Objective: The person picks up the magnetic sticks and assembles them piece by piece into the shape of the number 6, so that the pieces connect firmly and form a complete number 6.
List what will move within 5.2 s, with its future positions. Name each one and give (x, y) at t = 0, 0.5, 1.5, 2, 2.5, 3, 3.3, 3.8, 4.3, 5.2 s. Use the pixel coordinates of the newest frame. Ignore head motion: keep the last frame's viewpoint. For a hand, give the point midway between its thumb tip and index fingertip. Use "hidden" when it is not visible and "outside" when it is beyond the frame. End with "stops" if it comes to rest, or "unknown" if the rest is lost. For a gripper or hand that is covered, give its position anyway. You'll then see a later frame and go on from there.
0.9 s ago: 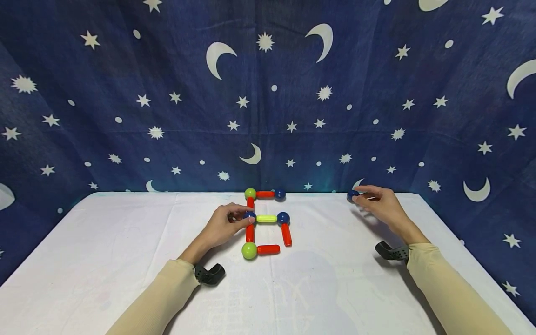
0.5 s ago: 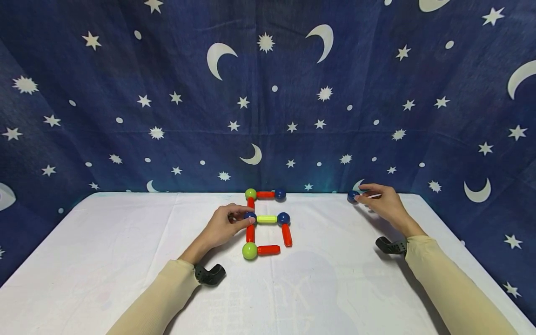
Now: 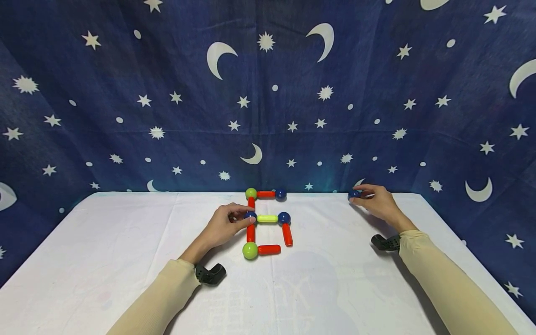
dark blue magnetic ball: (353, 195) (349, 196) (307, 223) (295, 238) (290, 248) stops
left hand: (255, 217) (255, 218) (255, 218) (255, 218) (255, 218) (255, 218) (255, 217) (255, 217) (255, 216) (255, 253)
right hand: (355, 195) (350, 195) (306, 226) (293, 242) (289, 252) stops

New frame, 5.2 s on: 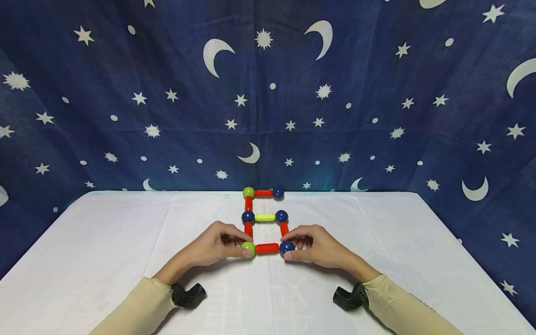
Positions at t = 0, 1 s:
right hand: (286, 251) (283, 216)

